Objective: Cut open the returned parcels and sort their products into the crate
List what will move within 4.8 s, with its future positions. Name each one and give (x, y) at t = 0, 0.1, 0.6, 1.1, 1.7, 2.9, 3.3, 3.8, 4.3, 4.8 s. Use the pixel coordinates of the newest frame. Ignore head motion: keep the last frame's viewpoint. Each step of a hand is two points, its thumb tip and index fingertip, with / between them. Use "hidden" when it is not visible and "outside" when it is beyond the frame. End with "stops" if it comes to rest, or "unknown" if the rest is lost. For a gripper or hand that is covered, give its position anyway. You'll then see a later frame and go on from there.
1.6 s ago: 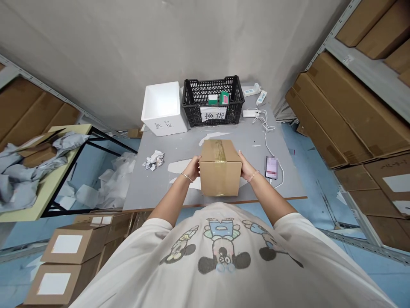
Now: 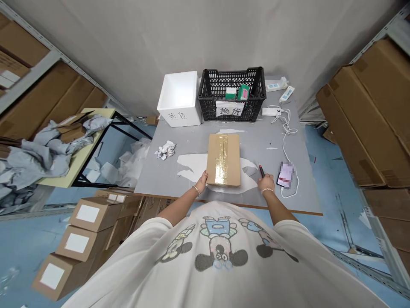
red and black utility knife: (262, 173) (261, 173) (246, 187) (265, 156) (261, 163) (262, 173) (263, 176) (263, 178) (262, 185) (264, 171)
left hand: (209, 173)/(212, 169) (209, 174)/(209, 167) (214, 136)/(212, 133) (206, 159)/(205, 160) (205, 171)/(198, 161) unknown
right hand: (261, 179)/(263, 177) (258, 181)/(259, 179) (242, 184)/(240, 186) (259, 154)/(261, 156) (255, 162)/(258, 163) (256, 169)/(254, 163) (256, 172)/(254, 165) (256, 174)/(254, 168) (256, 183)/(253, 176) (257, 168)/(256, 163)

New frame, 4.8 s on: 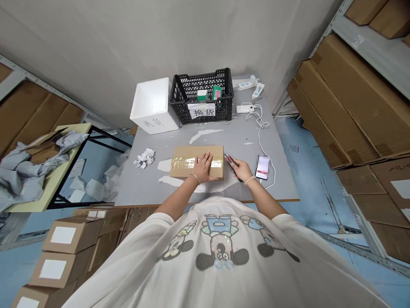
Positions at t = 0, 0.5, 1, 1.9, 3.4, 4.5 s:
red and black utility knife: (233, 166) (232, 169) (233, 171) (238, 178) (204, 147) (200, 146)
right hand: (230, 164)/(229, 159) (229, 168)/(227, 163) (229, 170)/(228, 164) (236, 173)/(236, 177) (203, 150)/(208, 150) (199, 152)/(204, 142)

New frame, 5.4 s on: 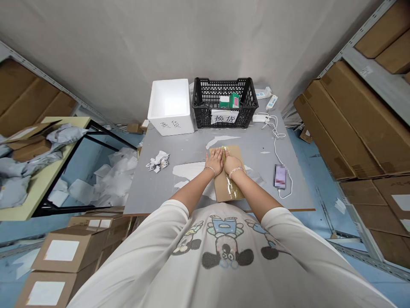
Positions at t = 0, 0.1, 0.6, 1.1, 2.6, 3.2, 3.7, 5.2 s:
red and black utility knife: (226, 156) (227, 156) (231, 173) hidden (253, 175) (256, 179) (256, 180) (258, 190)
right hand: (225, 162)/(227, 150) (225, 162)/(227, 151) (232, 177)/(230, 164) (239, 204)/(236, 187) (254, 171)/(250, 173) (254, 172)/(253, 176) (253, 174)/(252, 177) (254, 189)/(253, 191)

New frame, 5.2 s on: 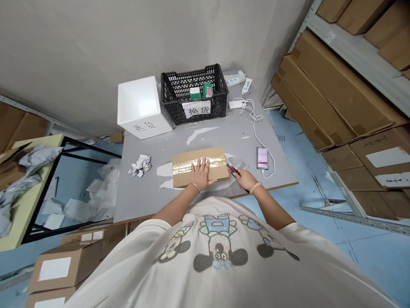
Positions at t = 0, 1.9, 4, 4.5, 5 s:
taped brown cardboard parcel: hidden (196, 163) (198, 161) (204, 163) (209, 163)
red and black utility knife: (237, 175) (244, 169) stops
right hand: (232, 174)/(233, 176) (231, 166)/(222, 169) (215, 164)/(220, 156) unknown

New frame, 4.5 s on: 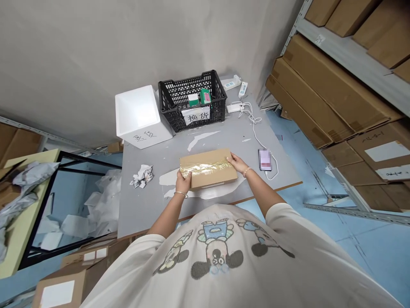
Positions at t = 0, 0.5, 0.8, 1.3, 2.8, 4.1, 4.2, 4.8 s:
red and black utility knife: (248, 172) (247, 171) (251, 177) (252, 172) (247, 159) (251, 163) (251, 163) (255, 173)
left hand: (190, 172)/(182, 168) (197, 173)/(188, 169) (201, 172)/(187, 163) (234, 180)/(224, 158) (232, 179)/(221, 158) unknown

